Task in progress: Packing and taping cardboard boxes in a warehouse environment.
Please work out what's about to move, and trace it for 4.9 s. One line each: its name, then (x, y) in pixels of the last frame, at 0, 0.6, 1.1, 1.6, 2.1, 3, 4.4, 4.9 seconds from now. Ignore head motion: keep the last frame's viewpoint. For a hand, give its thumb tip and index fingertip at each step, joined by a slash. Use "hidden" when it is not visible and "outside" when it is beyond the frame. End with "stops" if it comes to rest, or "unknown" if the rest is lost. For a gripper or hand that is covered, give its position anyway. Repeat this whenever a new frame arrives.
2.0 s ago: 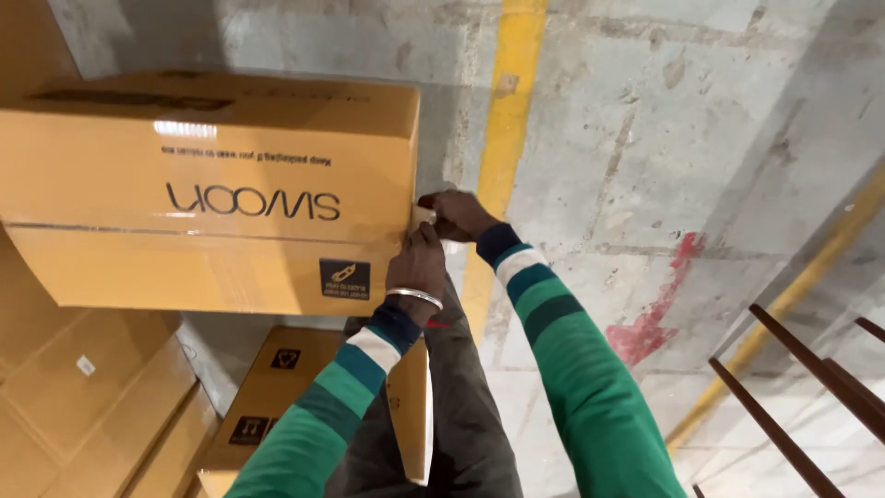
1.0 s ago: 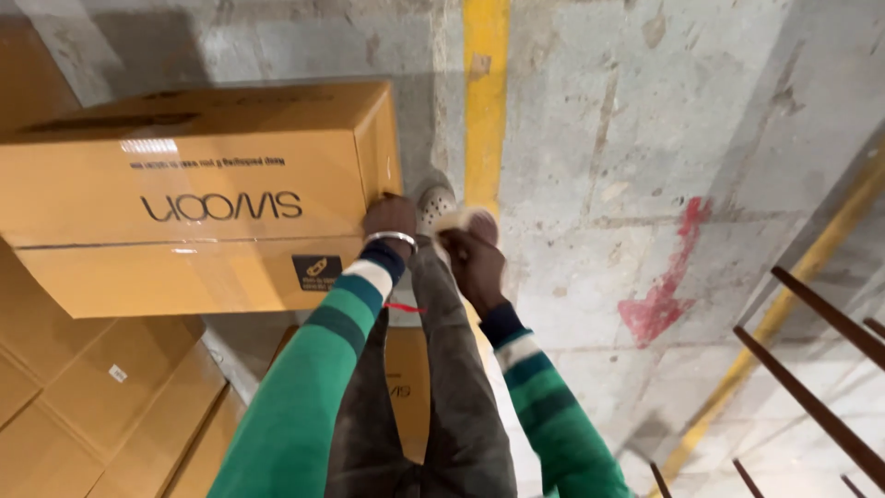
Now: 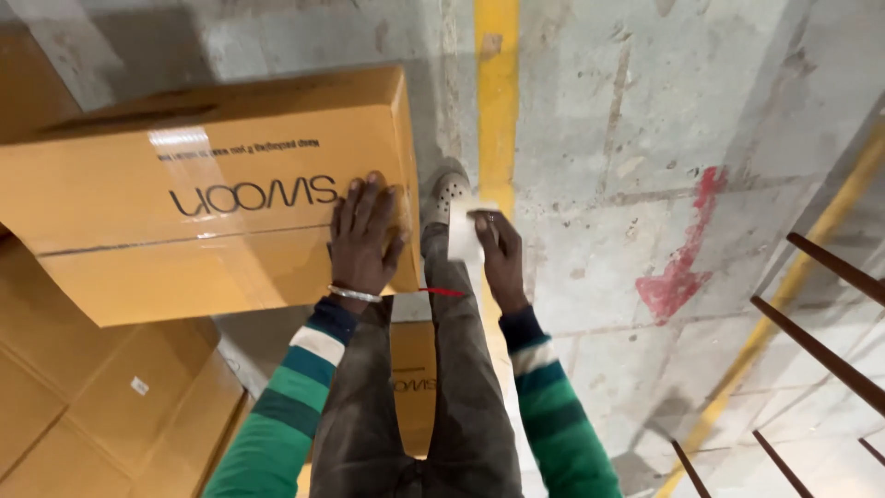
Swoon cardboard box: (228, 208) (227, 196) (227, 196) (227, 196) (280, 189) (316, 124) (302, 144) (276, 147)
roll of clear packing tape: (470, 230) (424, 239) (441, 226) (441, 221) (458, 330) (463, 288) (453, 263) (448, 256)
left hand: (405, 231)/(387, 187) (419, 189)/(414, 182) (417, 66)/(409, 68) (418, 74)/(406, 68) (427, 63)/(410, 67) (442, 227)/(462, 212) (415, 236)/(436, 217) (404, 243)/(410, 228)
right hand: (478, 219)/(468, 214) (414, 246)/(457, 189) (419, 242)/(456, 186) (419, 236)/(453, 184) (443, 335)/(457, 306) (449, 299)/(454, 284) (441, 255)/(442, 251) (438, 251)/(441, 245)

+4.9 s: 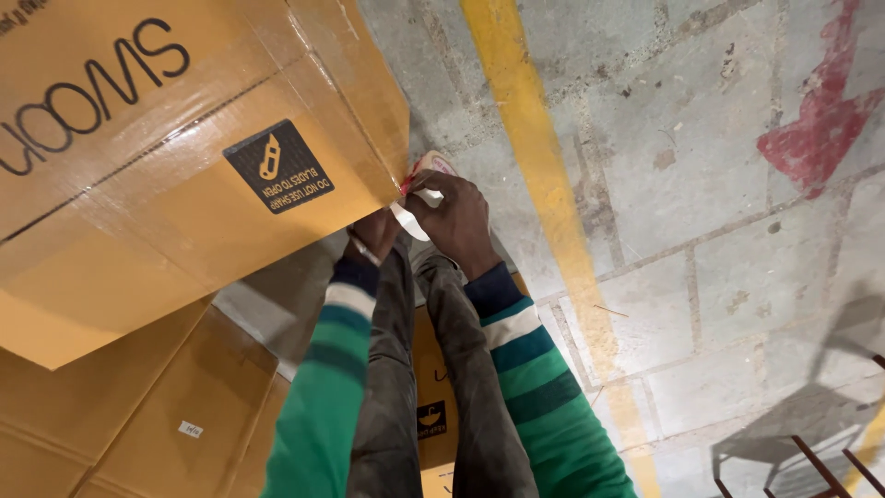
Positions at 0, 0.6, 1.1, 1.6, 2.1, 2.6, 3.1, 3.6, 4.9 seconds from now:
Swoon cardboard box: (173, 152) (186, 152) (224, 146) (224, 139) (231, 119) (285, 123) (292, 126) (268, 114) (208, 130)
roll of clear packing tape: (423, 198) (429, 199) (444, 199) (446, 197) (441, 199) (449, 198) (447, 182) (460, 184) (537, 333)
left hand: (396, 198)/(399, 177) (378, 183)/(380, 157) (303, 8)/outside outside (448, 232)/(412, 169) (443, 220)/(453, 186) (440, 197)/(444, 177) (433, 167)/(429, 126) (391, 171)/(406, 141)
right hand: (406, 197)/(412, 188) (406, 201)/(413, 193) (415, 204)/(421, 198) (417, 203)/(422, 198) (415, 207)/(417, 197) (422, 197)/(423, 183) (423, 186)/(424, 172) (435, 189)/(445, 144) (532, 330)/(531, 325)

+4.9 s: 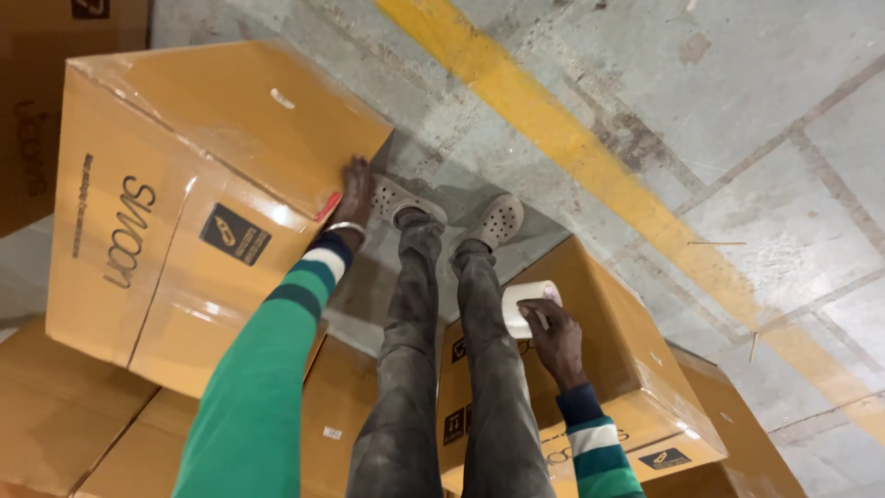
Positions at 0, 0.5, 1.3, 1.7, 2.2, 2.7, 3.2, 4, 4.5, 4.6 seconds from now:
Swoon cardboard box: (205, 214) (172, 205) (244, 197) (239, 177) (224, 146) (129, 205) (175, 219) (160, 259) (163, 242) (136, 298)
roll of clear packing tape: (530, 308) (507, 300) (483, 300) (471, 288) (485, 284) (467, 298) (372, 305) (178, 1) (162, 171) (223, 249)
left hand: (368, 194)/(372, 164) (354, 219)/(322, 158) (338, 88)/(275, 23) (419, 198)/(373, 129) (396, 171)/(399, 152) (323, 259)/(310, 235) (204, 313)/(202, 316) (226, 314)/(226, 314) (241, 305)/(227, 314) (231, 324)/(199, 328)
right hand: (523, 307)/(523, 302) (501, 299)/(504, 294) (480, 296)/(480, 291) (469, 283)/(469, 280) (484, 281)/(482, 278) (462, 294)/(463, 290) (374, 304)/(375, 294) (193, 23)/(194, 30) (191, 183)/(172, 181) (244, 255)/(231, 255)

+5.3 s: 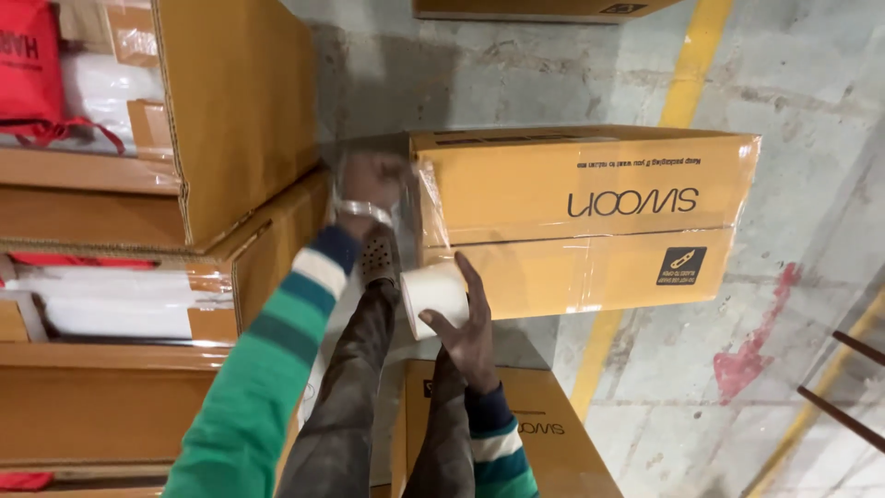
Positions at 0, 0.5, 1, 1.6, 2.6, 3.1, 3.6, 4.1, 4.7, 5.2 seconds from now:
roll of clear packing tape: (434, 297) (443, 277) (440, 276) (433, 314) (436, 343) (426, 349) (451, 343) (476, 287) (483, 273) (519, 274)
left hand: (420, 172)/(409, 170) (436, 144)/(423, 148) (410, 166)/(428, 164) (432, 163)/(427, 165) (435, 165)/(430, 171) (422, 157)/(420, 177) (477, 261)/(437, 230) (500, 252)/(501, 225) (499, 247)/(496, 240) (491, 241)/(482, 241)
right hand: (423, 310)/(463, 255) (426, 287)/(455, 246) (425, 284)/(450, 247) (419, 326)/(450, 290) (429, 349)/(438, 341) (419, 354)/(429, 347) (435, 341)/(441, 333) (473, 284)/(476, 271) (475, 248)/(489, 236) (499, 265)/(503, 257)

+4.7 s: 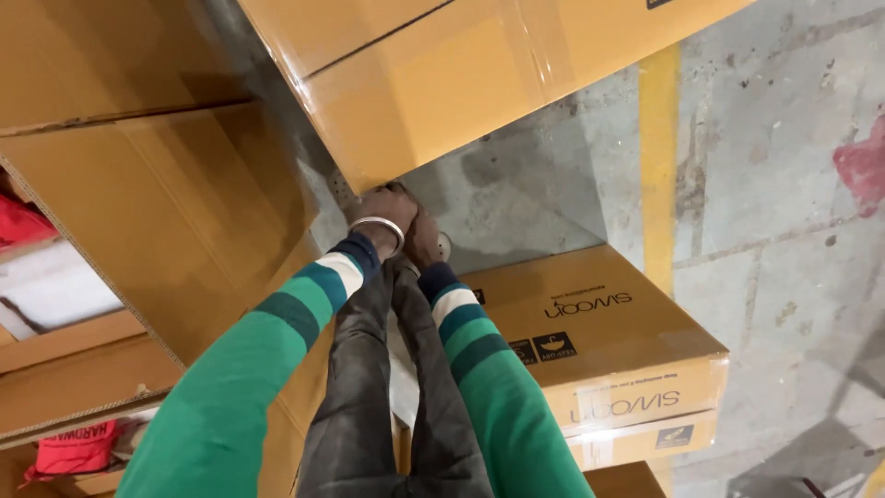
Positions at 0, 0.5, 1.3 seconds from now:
roll of clear packing tape: (418, 238) (425, 233) (449, 180)
left hand: (398, 215)/(397, 207) (396, 209)/(392, 212) (376, 256)/(350, 240)
right hand: (395, 220)/(406, 199) (395, 238)/(402, 225) (410, 205)/(407, 197)

